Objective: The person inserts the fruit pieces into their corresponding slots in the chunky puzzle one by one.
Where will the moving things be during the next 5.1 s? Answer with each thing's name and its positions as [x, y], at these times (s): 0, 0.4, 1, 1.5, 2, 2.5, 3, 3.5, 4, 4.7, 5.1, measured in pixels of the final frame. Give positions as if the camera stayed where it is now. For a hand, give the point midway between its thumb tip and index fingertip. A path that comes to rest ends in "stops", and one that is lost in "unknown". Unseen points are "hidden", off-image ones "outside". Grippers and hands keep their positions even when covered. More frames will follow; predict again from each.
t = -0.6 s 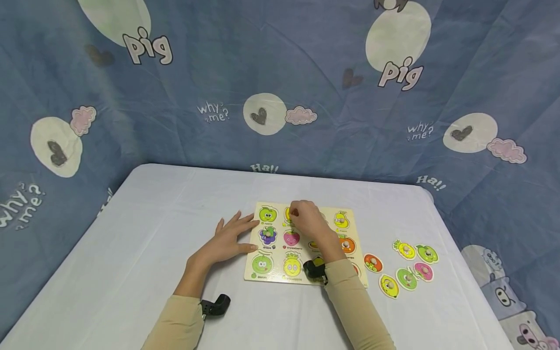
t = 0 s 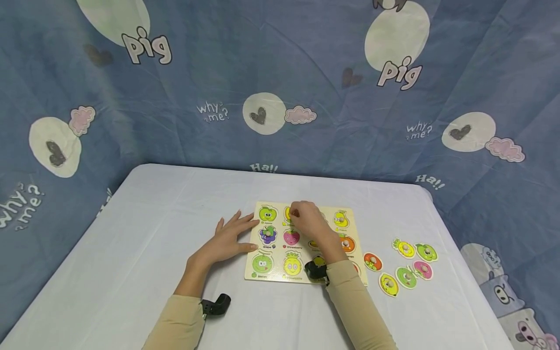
right hand: [282, 216] [283, 216] [289, 214] [293, 214] [298, 211] [304, 212] [312, 210] [323, 207] [332, 208] [346, 211] [354, 215]

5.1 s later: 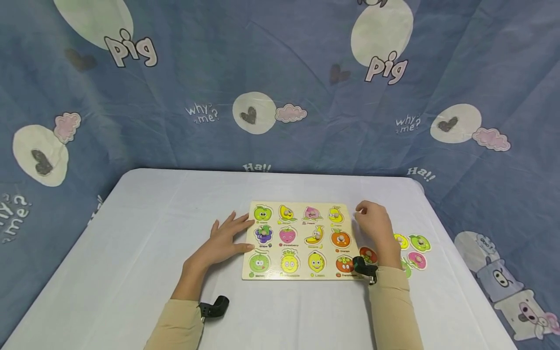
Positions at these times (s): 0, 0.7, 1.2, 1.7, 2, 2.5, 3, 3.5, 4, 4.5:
right hand: [348, 210] [365, 214] [374, 218] [380, 223] [385, 227] [388, 233] stops

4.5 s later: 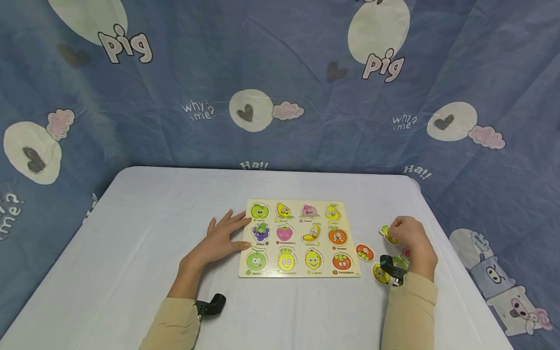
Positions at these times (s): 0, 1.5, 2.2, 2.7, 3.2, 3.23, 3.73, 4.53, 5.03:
yellow pineapple puzzle piece: [390, 234] [374, 229] [362, 227] [357, 227] [350, 226] [349, 227] [341, 229] [329, 230] [320, 233]
right hand: [382, 234] [364, 227] [352, 226] [347, 225] [341, 225] [341, 225] [333, 227] [320, 228] [312, 231]

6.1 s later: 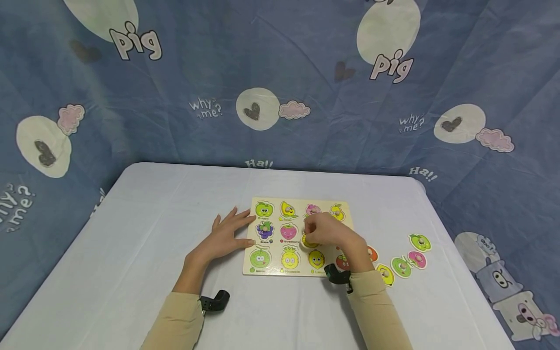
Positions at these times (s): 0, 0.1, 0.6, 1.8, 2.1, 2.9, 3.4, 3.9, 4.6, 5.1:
yellow pineapple puzzle piece: [309, 241] [307, 243] [301, 249] [291, 260] stops
right hand: [300, 238] [299, 240] [293, 246] [281, 255] [282, 255] [281, 253] [283, 235] [289, 227] [306, 218] [322, 212]

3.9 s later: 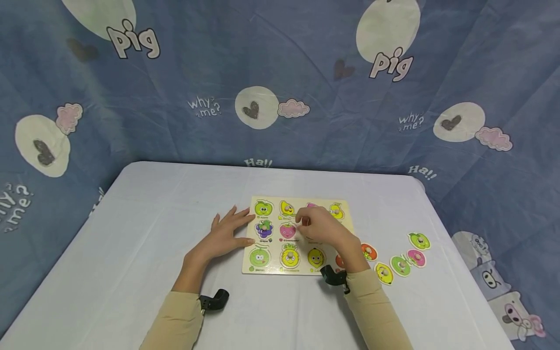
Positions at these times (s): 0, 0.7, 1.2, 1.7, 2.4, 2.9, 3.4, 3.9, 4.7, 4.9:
right hand: [288, 226] [306, 217] [321, 211] [337, 209] [354, 213] [374, 216] [383, 217] [390, 222] [406, 235] [408, 234]

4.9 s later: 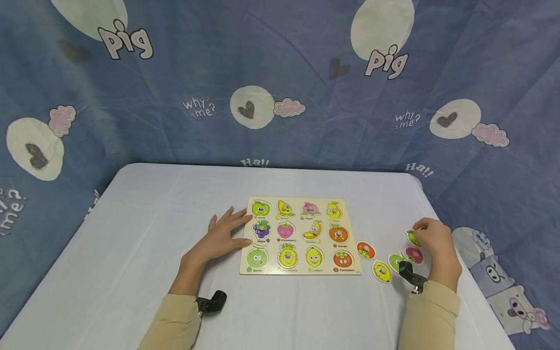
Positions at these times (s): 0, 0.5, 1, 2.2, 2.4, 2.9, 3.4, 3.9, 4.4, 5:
green apple puzzle piece: [414, 238] [414, 238] [413, 237] [388, 228] [383, 226] [373, 223] [361, 221] [350, 218] [345, 215] [331, 213]
right hand: [405, 231] [407, 236] [405, 236] [382, 227] [376, 225] [367, 222] [354, 219] [343, 216] [339, 213] [325, 211]

